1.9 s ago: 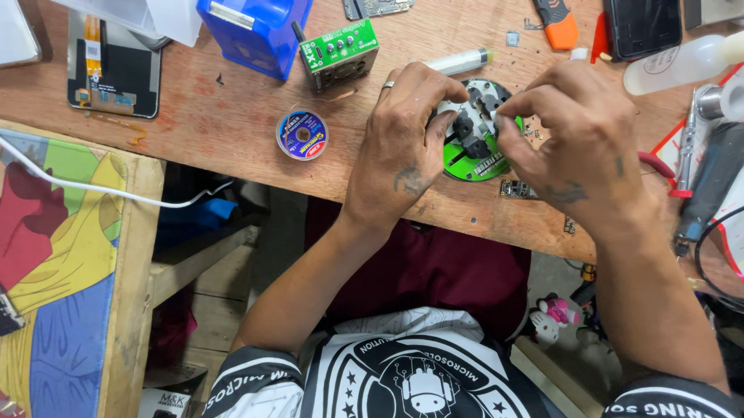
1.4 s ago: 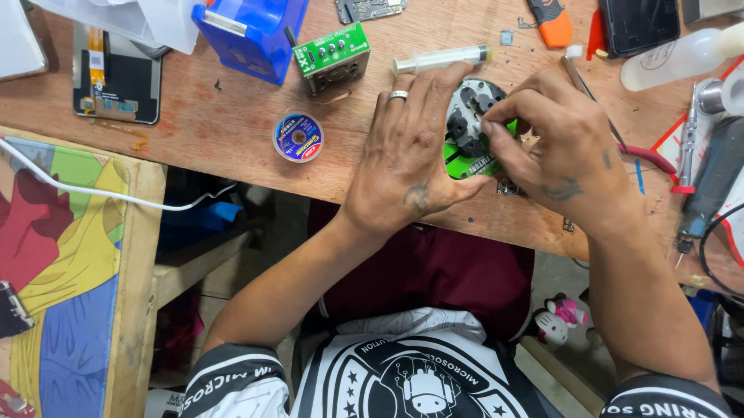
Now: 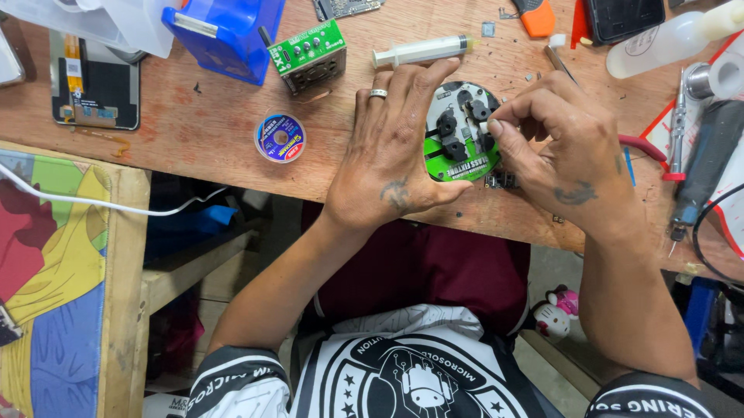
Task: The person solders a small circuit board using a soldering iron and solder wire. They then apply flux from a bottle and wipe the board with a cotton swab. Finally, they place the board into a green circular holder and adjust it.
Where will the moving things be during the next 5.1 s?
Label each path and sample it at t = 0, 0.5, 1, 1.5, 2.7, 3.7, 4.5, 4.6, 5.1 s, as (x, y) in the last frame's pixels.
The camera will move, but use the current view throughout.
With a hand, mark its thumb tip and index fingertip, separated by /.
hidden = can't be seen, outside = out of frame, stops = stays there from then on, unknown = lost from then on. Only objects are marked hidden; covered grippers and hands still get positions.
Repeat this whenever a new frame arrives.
small white cotton wad: (489, 123) (496, 117) (502, 111) (509, 105) (462, 126) hidden (483, 110) (472, 125) (495, 109)
left hand: (480, 199)/(449, 61) (477, 199)/(451, 65) (481, 196)/(453, 66) (479, 188)/(456, 64) (472, 190)/(452, 63) (477, 188)/(451, 63) (480, 182)/(451, 59) (478, 189)/(451, 61) (475, 183)/(450, 60)
right hand: (496, 125)/(502, 120) (475, 140)/(479, 128) (473, 132)/(475, 125) (522, 106)/(529, 105) (466, 131)/(470, 121) (466, 119)/(473, 114) (489, 116)/(500, 114) (483, 133)/(490, 125) (507, 111)/(514, 105)

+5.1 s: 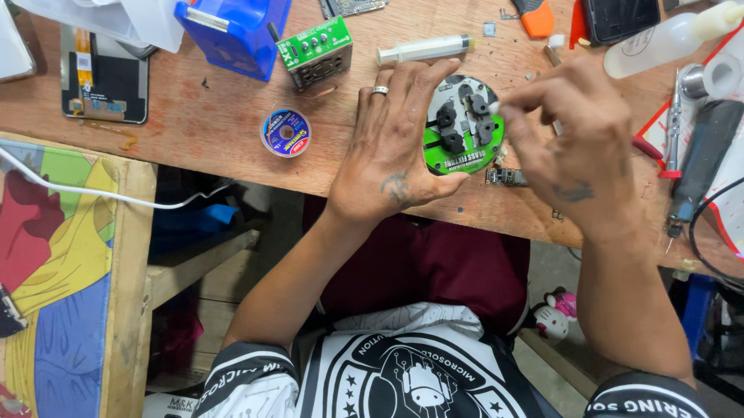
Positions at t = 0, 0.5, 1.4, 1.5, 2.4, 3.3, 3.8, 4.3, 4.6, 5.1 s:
small white cotton wad: (494, 108) (471, 116) hidden hidden hidden hidden hidden hidden hidden hidden
left hand: (475, 180)/(451, 60) (475, 189)/(450, 62) (474, 182)/(447, 57) (469, 188)/(446, 60) (459, 188)/(448, 66) (390, 135)/(387, 128) (394, 148)/(388, 130) (391, 145)/(387, 131) (376, 154)/(386, 121) (396, 140)/(390, 126)
right hand: (506, 110)/(513, 104) (481, 121)/(487, 114) (470, 128)/(474, 119) (467, 139)/(472, 128) (515, 84)/(519, 77) (505, 110)/(511, 98) (508, 123)/(504, 106) (508, 124)/(494, 99) (523, 124)/(498, 99) (490, 113)/(488, 96)

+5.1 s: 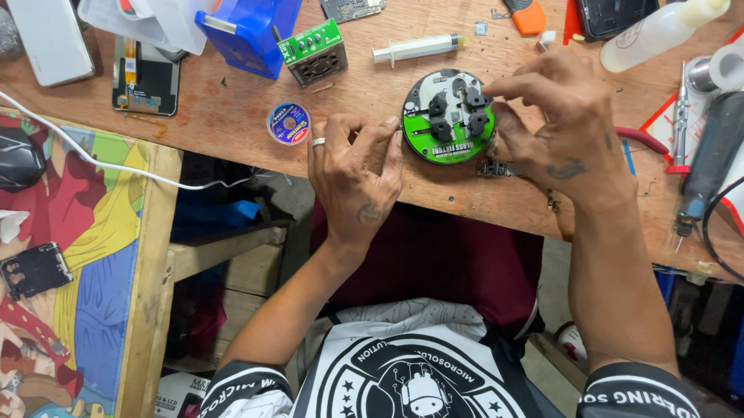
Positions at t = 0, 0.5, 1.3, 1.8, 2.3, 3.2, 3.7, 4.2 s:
tiny square chip: hidden hidden (481, 91) (468, 98) (463, 112) (464, 109) (455, 116) hidden
left hand: (399, 136)/(393, 122) (402, 135)/(395, 121) (409, 127)/(404, 109) (464, 110)/(465, 86) (467, 130)/(456, 111) (460, 127)/(455, 113) (452, 123)/(445, 124) (418, 92)/(410, 98)
right hand: (493, 111)/(490, 94) (464, 121)/(462, 106) (496, 88)/(508, 75) (482, 98)/(494, 75) (481, 119)/(485, 93) (484, 116)/(486, 95) (476, 139)/(469, 117) (517, 57)/(517, 74)

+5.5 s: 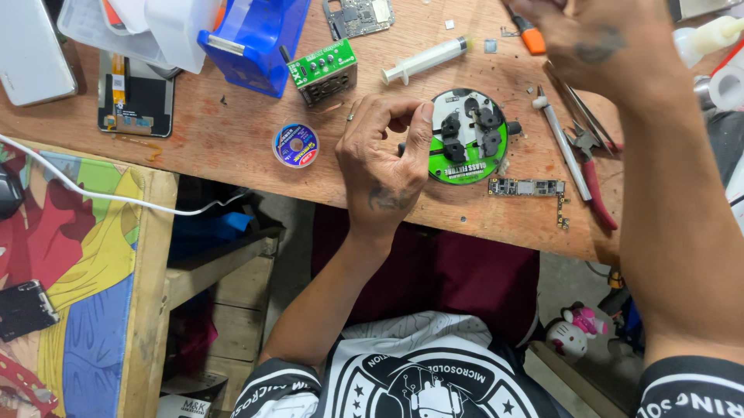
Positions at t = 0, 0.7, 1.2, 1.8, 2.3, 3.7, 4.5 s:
green circular board holder: (463, 136) (460, 137) (437, 124) (439, 124) (445, 130) (446, 133) (458, 145)
left hand: (427, 107)/(421, 111) (489, 208)/(448, 74) (462, 168)/(417, 74) (463, 171)/(423, 76) (465, 175)/(433, 81) (466, 181)/(433, 87) (466, 197)/(455, 96)
right hand: (535, 7)/(538, 1) (526, 125)/(530, 106) (552, 114)/(554, 92) (538, 135)/(519, 119) (533, 141)/(526, 126) (542, 116)/(550, 104) (547, 92)/(542, 79)

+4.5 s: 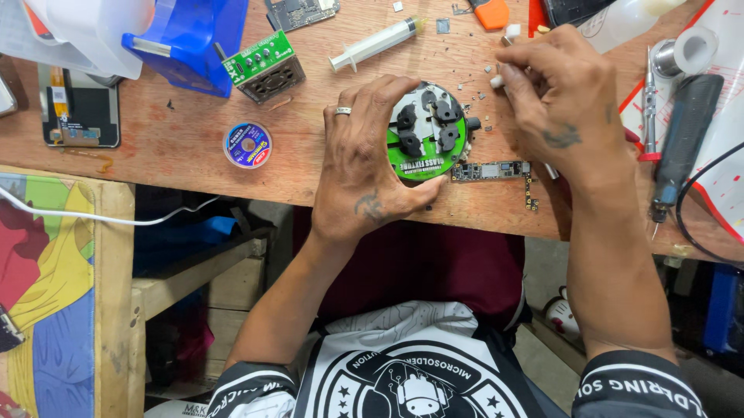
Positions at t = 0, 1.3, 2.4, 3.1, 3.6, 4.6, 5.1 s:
green circular board holder: (423, 131) (410, 122) stops
narrow phone circuit board: (492, 171) (494, 170) (456, 159) (444, 156) (443, 155) (407, 115) (412, 119)
left hand: (438, 184)/(415, 81) (402, 112)/(388, 95) (430, 169)/(403, 179) (431, 175)/(408, 148) (433, 177)/(410, 143) (398, 132)/(372, 113) (412, 144)/(387, 128)
right hand: (514, 69)/(507, 56) (520, 184)/(529, 156) (482, 171)/(499, 149) (490, 162)/(500, 142) (488, 156)/(495, 138) (466, 150)/(486, 110) (467, 146)/(481, 118)

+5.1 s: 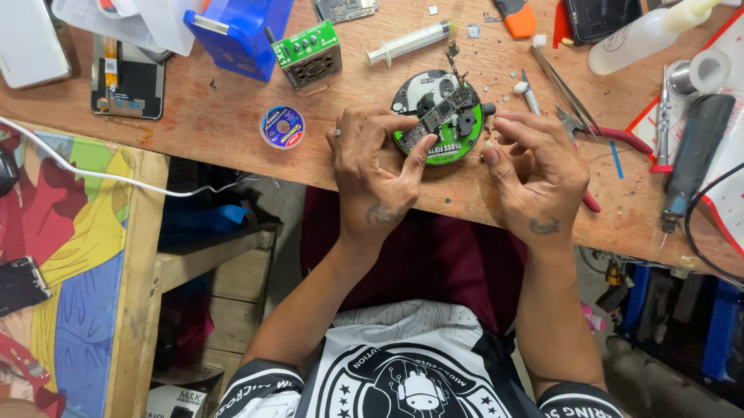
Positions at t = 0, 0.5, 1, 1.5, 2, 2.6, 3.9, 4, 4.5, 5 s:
green circular board holder: (437, 117) (437, 117) (437, 117) (437, 117) (437, 117) (437, 117) (437, 117) (448, 137) (443, 139) (438, 139)
narrow phone circuit board: (436, 117) (453, 138) (454, 140) (467, 146) (464, 148) (463, 151) (470, 137) (467, 137) (449, 134) (446, 136)
left hand: (433, 142)/(410, 125) (441, 160)/(424, 135) (443, 161)/(425, 139) (438, 154)/(427, 139) (441, 162)/(429, 132) (439, 161)/(428, 131) (450, 193)/(417, 77) (462, 202)/(434, 68) (465, 186)/(410, 89) (412, 196)/(387, 182)
right hand: (484, 149)/(500, 122) (480, 153)/(503, 121) (480, 155)/(508, 122) (492, 159)/(513, 128) (502, 163)/(509, 137) (511, 165)/(508, 142) (498, 161)/(504, 154) (496, 163)/(501, 156) (487, 149)/(485, 133) (484, 155)/(490, 136)

